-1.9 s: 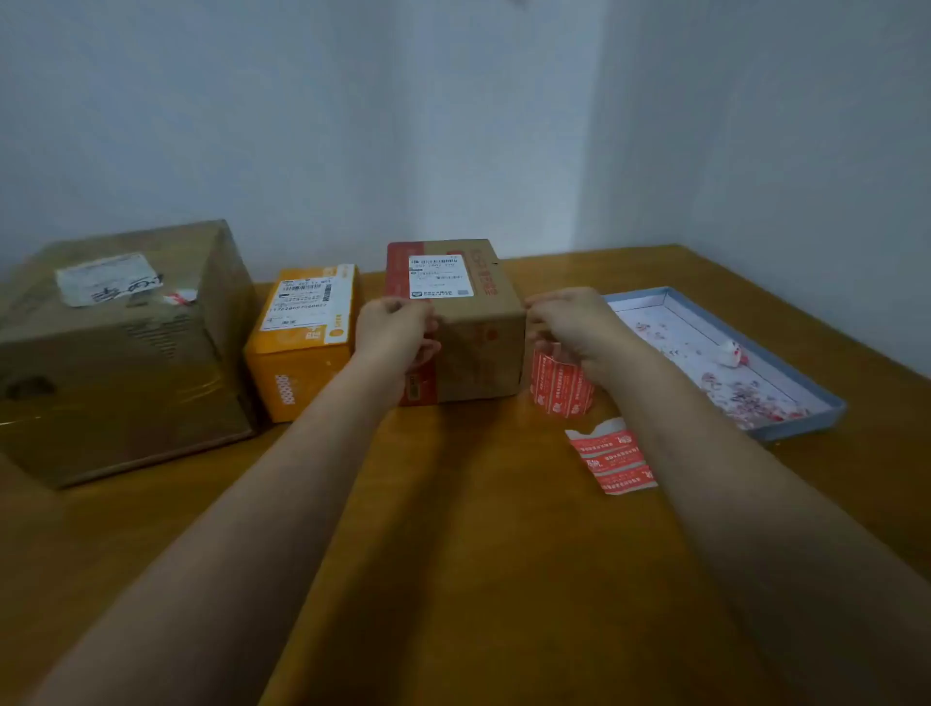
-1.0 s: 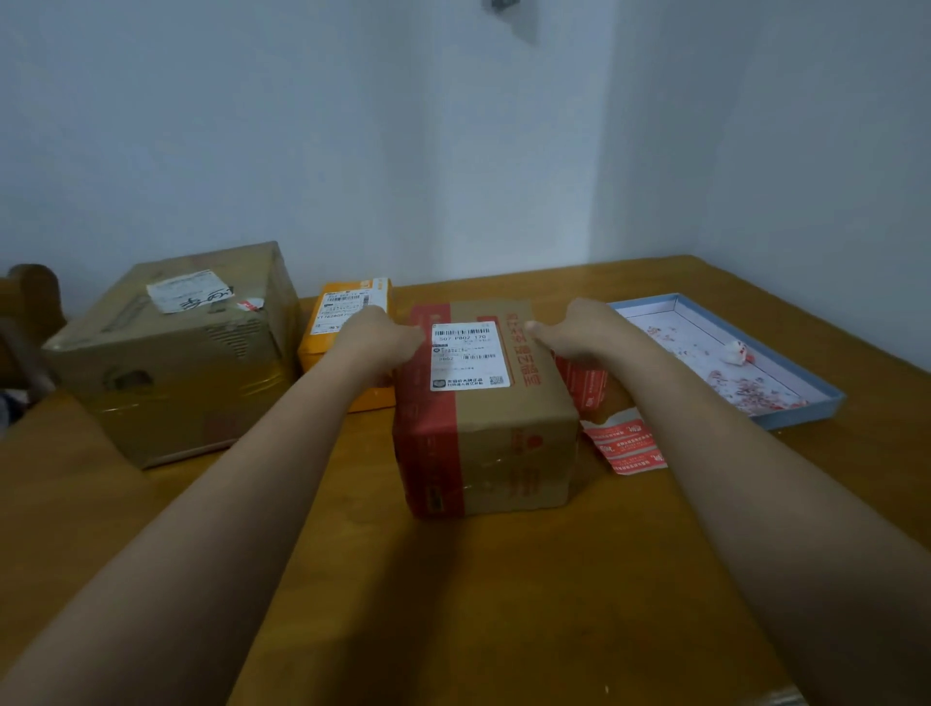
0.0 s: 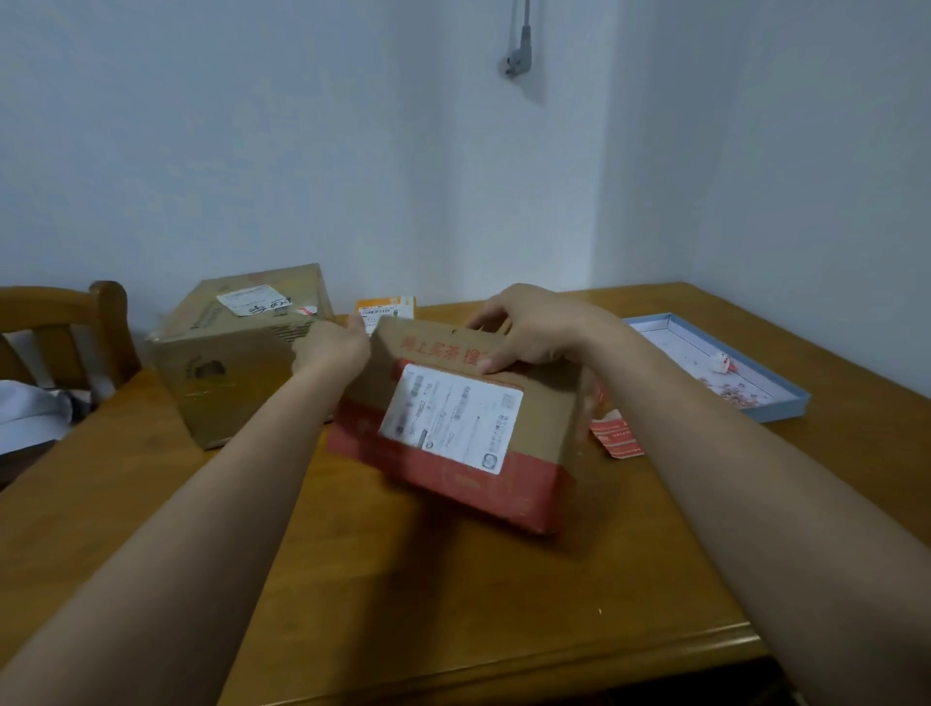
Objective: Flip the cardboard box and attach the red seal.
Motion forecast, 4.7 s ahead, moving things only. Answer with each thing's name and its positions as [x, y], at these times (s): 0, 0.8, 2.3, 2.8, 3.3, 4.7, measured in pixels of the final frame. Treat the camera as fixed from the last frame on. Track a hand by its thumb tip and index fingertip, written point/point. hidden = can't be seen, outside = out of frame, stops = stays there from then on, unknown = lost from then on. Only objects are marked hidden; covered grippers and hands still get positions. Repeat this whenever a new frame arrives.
brown and red cardboard box: [458, 419] [466, 466] [438, 413] stops
white backing sheet with red stickers: [617, 435] [617, 435] [624, 435] [649, 468] [644, 500] [490, 362]
red seal sticker: hidden hidden [609, 427] [633, 468] [627, 490] [470, 343]
left hand: [354, 310]/[332, 341] [367, 347]/[356, 395] [575, 342]/[585, 341] [595, 432]/[598, 430] [583, 444]/[579, 441] [473, 359]/[461, 339]
right hand: [475, 367]/[460, 327] [502, 336]/[543, 368] [627, 420]/[624, 421] [623, 464]/[642, 431] [632, 468]/[644, 453] [470, 348]/[464, 332]

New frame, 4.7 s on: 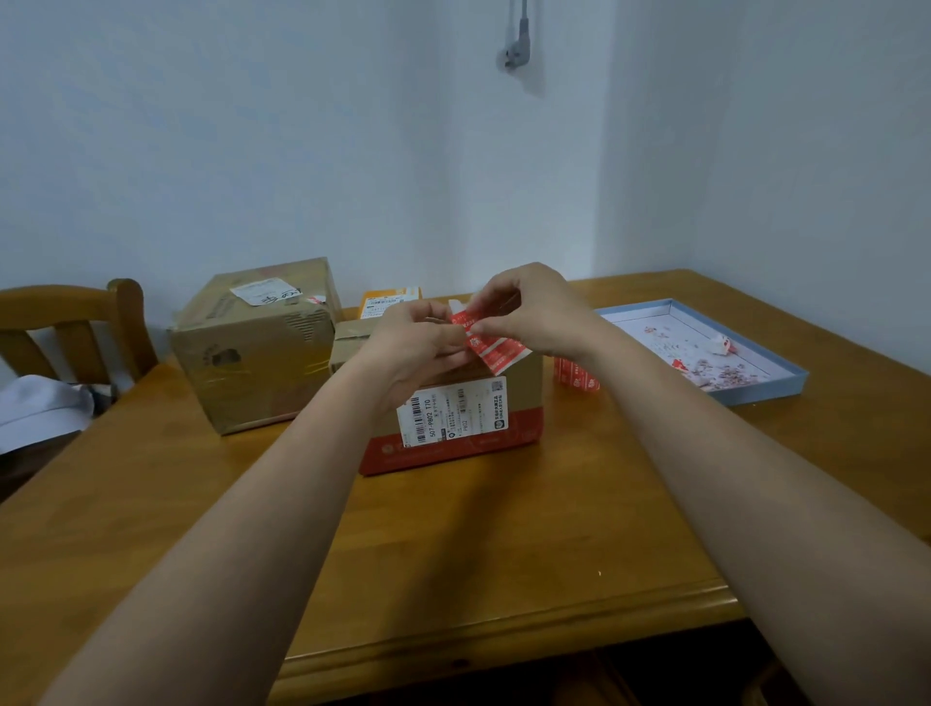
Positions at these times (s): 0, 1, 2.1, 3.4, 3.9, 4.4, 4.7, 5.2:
white backing sheet with red stickers: [492, 341] [503, 333] [506, 369] [507, 373] [507, 378] [487, 375] [488, 386] [485, 397]
red seal sticker: [473, 323] [485, 314] [492, 337] [495, 343] [502, 341] [509, 338] [510, 342] [517, 344]
left hand: [475, 338]/[463, 319] [480, 321]/[466, 305] [472, 361]/[469, 347] [485, 370]/[481, 365] [483, 379]/[480, 375] [472, 387]/[471, 383] [469, 395]/[463, 386] [463, 400]/[452, 395]
right hand: [472, 327]/[466, 312] [469, 304]/[477, 308] [510, 322]/[511, 329] [496, 351]/[499, 360] [510, 344]/[510, 362] [522, 337]/[517, 352] [524, 339]/[517, 353] [534, 330]/[528, 343]

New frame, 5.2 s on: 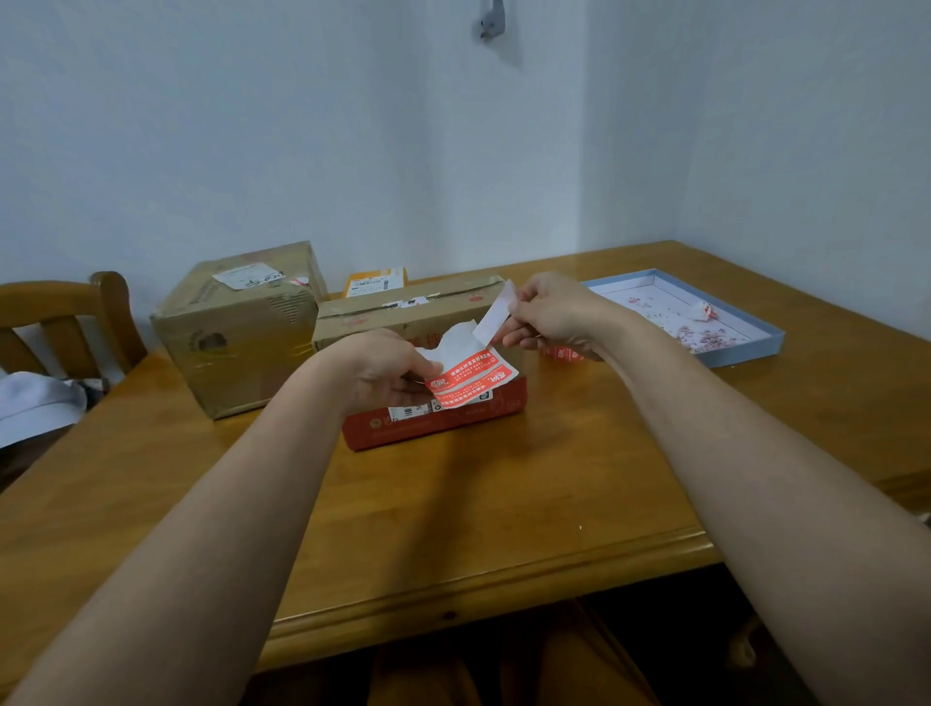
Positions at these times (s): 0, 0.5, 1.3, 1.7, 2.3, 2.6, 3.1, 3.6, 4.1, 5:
white backing sheet with red stickers: [467, 367] [462, 392] [468, 470] stops
red seal sticker: [496, 313] [494, 302] [444, 270] [445, 252] [415, 240] [414, 244] [405, 245] [407, 257] [408, 275] [416, 299]
left hand: [445, 369]/[434, 365] [438, 393]/[432, 388] [427, 275]/[426, 290] [431, 243]/[429, 261] [408, 234]/[410, 246] [408, 242]/[409, 254] [393, 261]/[397, 251] [380, 274]/[378, 266] [384, 280]/[380, 275] [395, 298]/[387, 289]
right hand: [512, 299]/[507, 312] [509, 294]/[503, 301] [452, 269]/[456, 276] [412, 254]/[426, 258] [436, 220]/[444, 220] [426, 221]/[433, 239] [424, 232]/[427, 241] [425, 239]/[431, 254] [427, 260]/[441, 275] [439, 289]/[450, 298]

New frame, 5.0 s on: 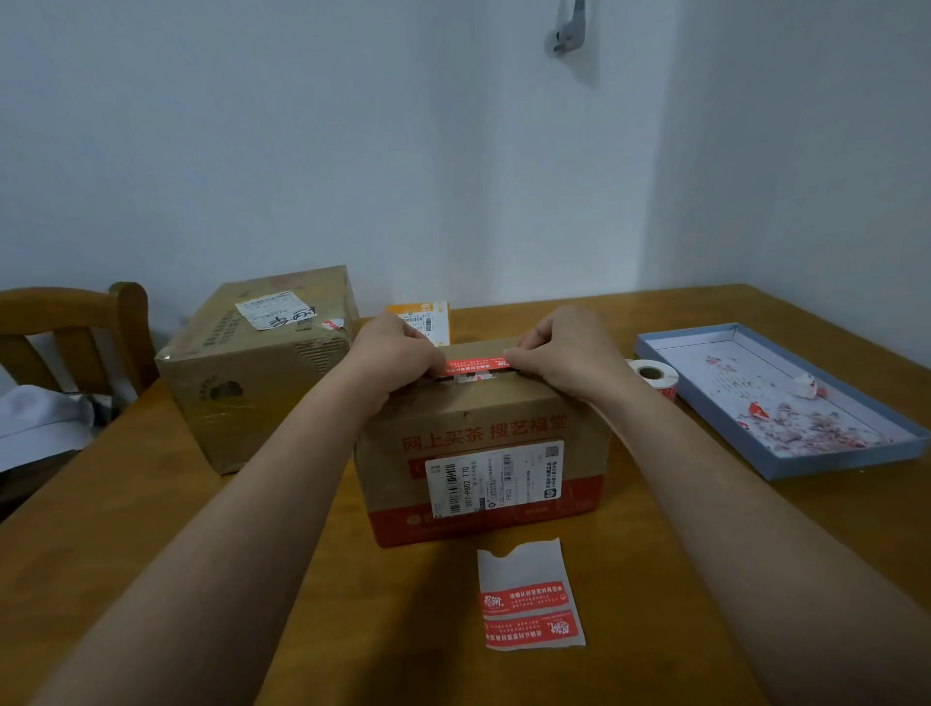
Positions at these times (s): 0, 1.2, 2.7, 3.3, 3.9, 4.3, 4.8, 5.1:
right hand: [505, 354]/[516, 366] [502, 357]/[517, 362] [503, 360]/[515, 367] [507, 356]/[516, 344] [487, 347]/[505, 349] stops

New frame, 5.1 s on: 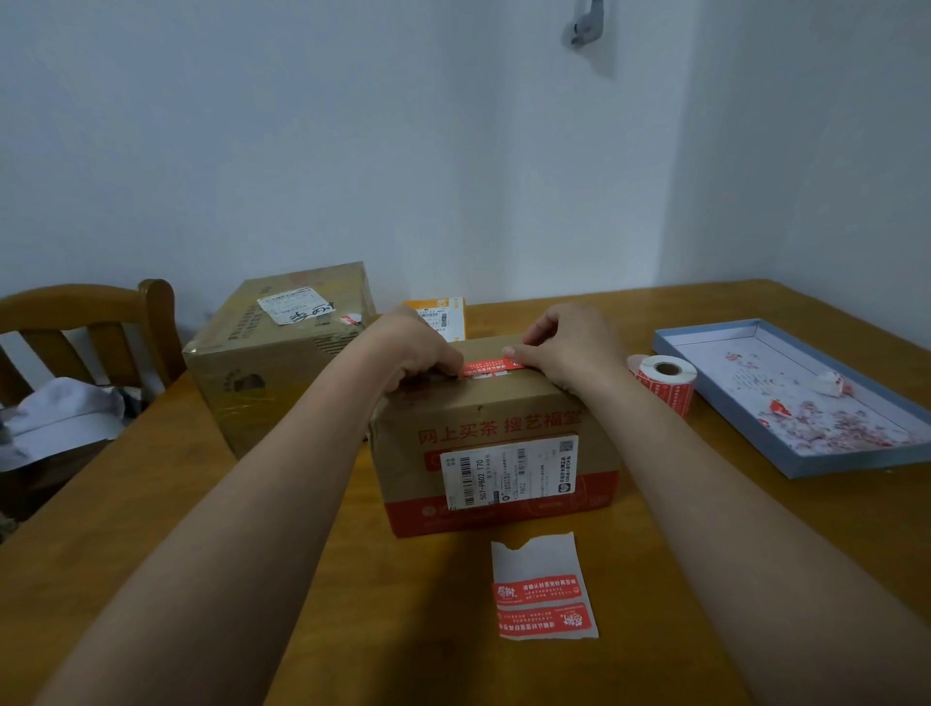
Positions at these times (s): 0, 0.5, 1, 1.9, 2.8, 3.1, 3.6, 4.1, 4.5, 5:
left hand: [469, 370]/[443, 354] [464, 370]/[445, 356] [461, 344]/[446, 348] [459, 360]/[488, 349] [453, 376]/[498, 357] [455, 377]/[499, 349] [469, 368]/[486, 353] [471, 362]/[481, 347] [475, 361]/[455, 403] [485, 342]/[414, 344]
right hand: [498, 346]/[523, 341] [509, 347]/[527, 340] [539, 333]/[538, 327] [548, 348]/[503, 341] [551, 363]/[506, 362] [537, 366]/[496, 359] [513, 353]/[497, 365] [521, 342]/[505, 354] [531, 349]/[551, 387] [488, 342]/[561, 323]

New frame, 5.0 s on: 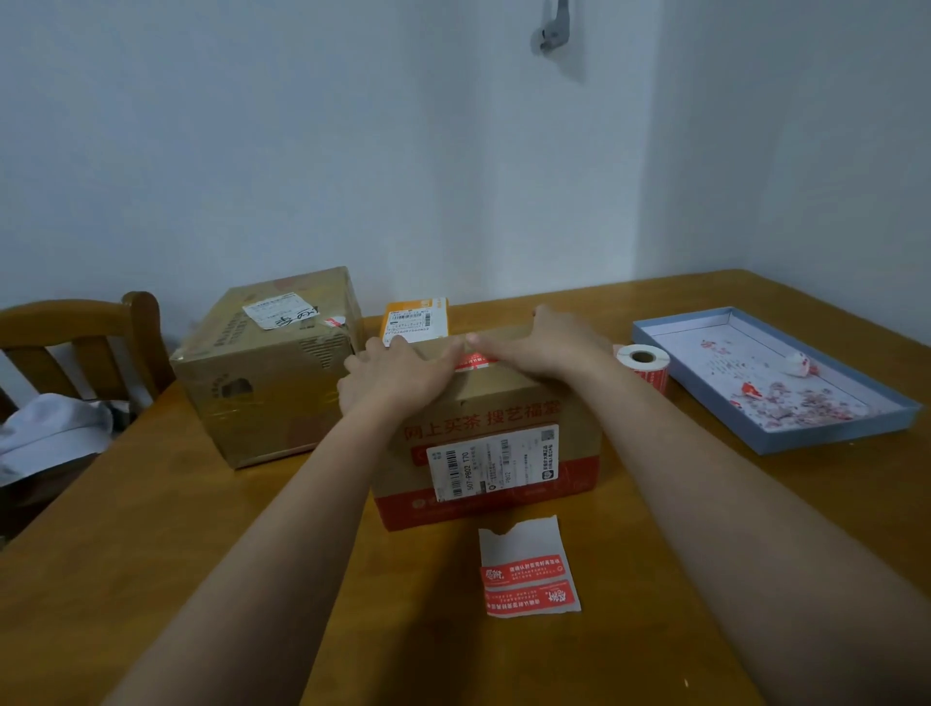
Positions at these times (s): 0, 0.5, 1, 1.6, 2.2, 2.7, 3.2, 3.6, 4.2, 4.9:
left hand: [463, 337]/[397, 344] [463, 356]/[398, 345] [451, 360]/[394, 340] [458, 344]/[400, 338] [423, 353]/[403, 342] [474, 353]/[401, 341] [461, 362]/[403, 340] [435, 364]/[405, 338] [472, 348]/[403, 348] [417, 354]/[401, 339]
right hand: [466, 337]/[537, 317] [473, 355]/[527, 312] [509, 350]/[520, 307] [487, 341]/[532, 319] [525, 340]/[528, 319] [462, 356]/[532, 321] [487, 353]/[525, 310] [518, 344]/[524, 309] [472, 344]/[534, 318] [514, 336]/[529, 309]

